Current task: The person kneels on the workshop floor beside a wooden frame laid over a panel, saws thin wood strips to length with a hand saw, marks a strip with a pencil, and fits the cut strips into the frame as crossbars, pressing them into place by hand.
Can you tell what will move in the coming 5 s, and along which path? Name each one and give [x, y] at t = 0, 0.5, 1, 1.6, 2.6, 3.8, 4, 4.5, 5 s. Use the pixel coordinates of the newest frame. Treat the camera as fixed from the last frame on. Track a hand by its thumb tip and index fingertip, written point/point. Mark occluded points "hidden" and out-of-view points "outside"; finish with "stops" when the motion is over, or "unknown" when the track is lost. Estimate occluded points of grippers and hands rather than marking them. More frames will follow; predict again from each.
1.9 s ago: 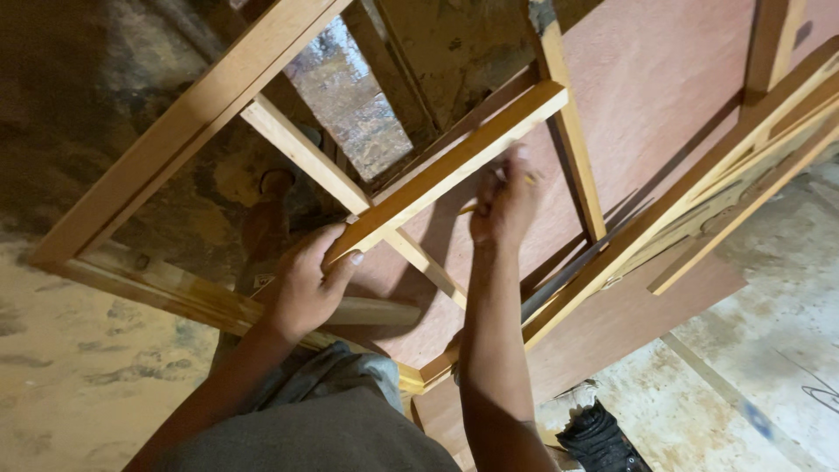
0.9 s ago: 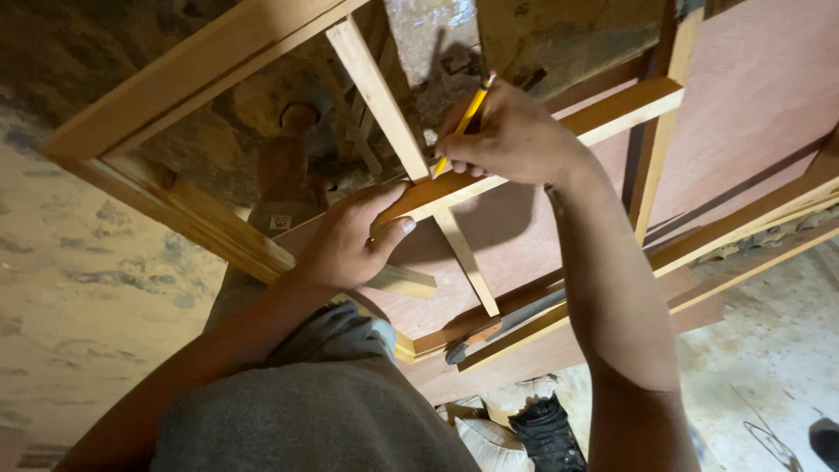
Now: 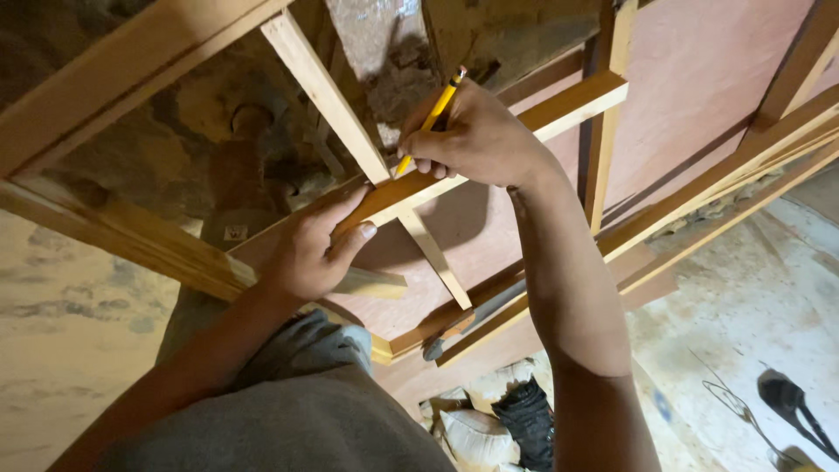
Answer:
short wood strip: [482, 153] [484, 151] [487, 150] [489, 151] [485, 149] [410, 336] [360, 337] [342, 310] [358, 306]
yellow pencil: [431, 121] [430, 124] [415, 125] [414, 127] [545, 164] [486, 247] stops
hand saw: [498, 309] [498, 309] [498, 309] [498, 309] [498, 309] [498, 309] [498, 309] [486, 339] [406, 407]
left hand: [369, 228]/[364, 184] [370, 227]/[366, 183] [375, 228]/[365, 187] [377, 229]/[366, 187] [373, 224]/[368, 183] [394, 390]/[437, 384] [349, 353]/[379, 332] [345, 326]/[369, 311] [351, 318]/[374, 310]
right hand: [407, 145]/[402, 150] [403, 145]/[398, 151] [394, 148]/[394, 159] [397, 148]/[396, 156] [518, 163]/[509, 160] [361, 365]/[371, 342] [391, 338]/[408, 322] [422, 356]/[432, 353] [337, 398]/[336, 398]

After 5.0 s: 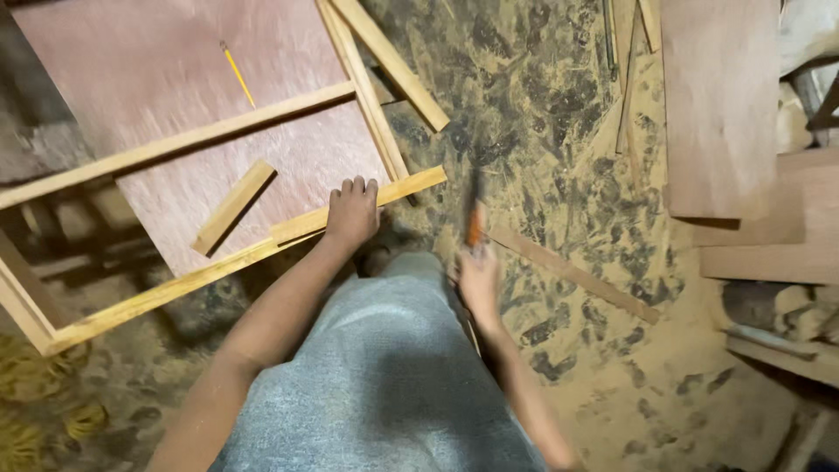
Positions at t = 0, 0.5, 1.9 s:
hand saw: [475, 177] [467, 144] [437, 196]
left hand: [378, 212]/[371, 188] [384, 202]/[374, 178] [410, 179]/[376, 160]
right hand: [461, 248]/[462, 249] [469, 241]/[475, 242] [478, 266]/[467, 283]

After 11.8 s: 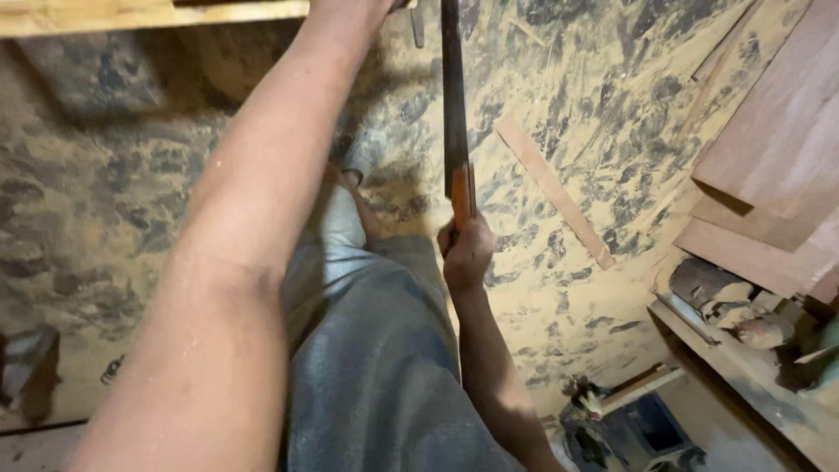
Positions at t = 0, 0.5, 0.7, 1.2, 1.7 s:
hand saw: [455, 111] [452, 125] [437, 99] [427, 60] outside
right hand: [476, 211]/[448, 208] [470, 226]/[444, 237] [457, 227]/[437, 229] [434, 196]/[428, 203] [447, 129]/[426, 149]

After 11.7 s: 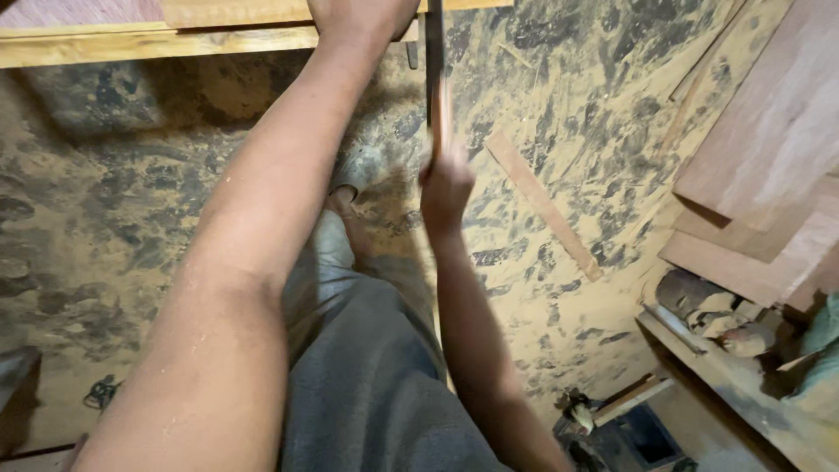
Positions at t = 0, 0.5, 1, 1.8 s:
hand saw: [437, 59] [440, 54] [431, 41] [414, 93]
right hand: [434, 160]/[429, 169] [439, 150]/[434, 154] [429, 165]/[433, 162] [430, 182]/[422, 193]

